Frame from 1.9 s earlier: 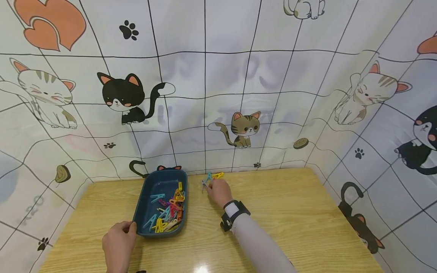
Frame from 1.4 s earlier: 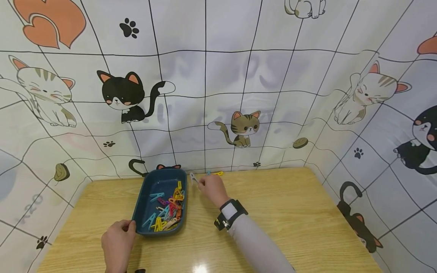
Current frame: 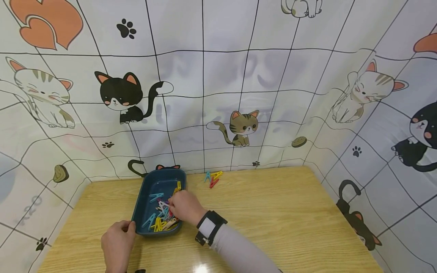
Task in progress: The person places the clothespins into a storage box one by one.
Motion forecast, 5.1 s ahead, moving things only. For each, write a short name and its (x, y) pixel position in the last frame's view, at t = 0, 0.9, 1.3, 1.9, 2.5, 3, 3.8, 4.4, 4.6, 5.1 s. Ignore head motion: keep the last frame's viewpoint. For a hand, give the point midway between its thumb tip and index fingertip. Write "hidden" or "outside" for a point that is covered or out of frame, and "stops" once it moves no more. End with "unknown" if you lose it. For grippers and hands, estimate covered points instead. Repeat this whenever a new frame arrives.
red clothespin: (214, 183) (214, 183) (214, 183) (214, 183) (214, 182) (213, 183) (210, 185) (200, 182) (195, 182) (181, 186)
right hand: (174, 208) (188, 198) (203, 189) (221, 184) (223, 181) (222, 183) (218, 188) (209, 186) (203, 186) (190, 191)

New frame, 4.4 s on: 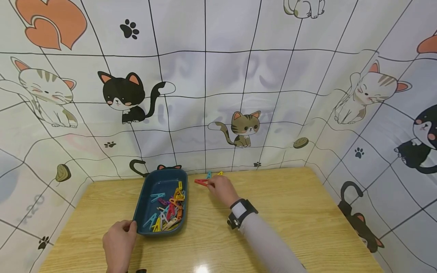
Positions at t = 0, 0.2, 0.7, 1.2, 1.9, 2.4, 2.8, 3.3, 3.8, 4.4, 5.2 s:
red clothespin: (201, 182) (196, 182) (183, 186) (175, 192) (169, 199) stops
yellow clothespin: (220, 174) (220, 174) (220, 174) (220, 174) (220, 174) (220, 174) (219, 174) (217, 175) (218, 176) (219, 176) (211, 180)
right hand: (210, 187) (205, 186) (192, 191) (184, 195) (188, 194) (203, 187) (216, 181) (222, 181) (222, 182) (224, 183) (217, 187)

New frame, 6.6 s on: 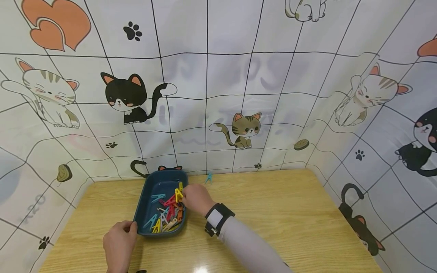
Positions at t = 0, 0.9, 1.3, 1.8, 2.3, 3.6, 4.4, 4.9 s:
light blue clothespin: (209, 177) (209, 177) (209, 177) (209, 177) (210, 177) (210, 177) (205, 175) (189, 176)
right hand: (189, 199) (182, 201) (191, 192) (206, 182) (213, 183) (216, 183) (213, 181) (198, 183)

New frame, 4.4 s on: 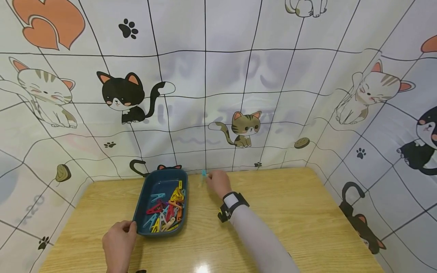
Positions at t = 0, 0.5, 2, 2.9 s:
light blue clothespin: (204, 174) (188, 176) (170, 199) (168, 194)
right hand: (213, 180) (198, 183) (176, 197) (201, 193)

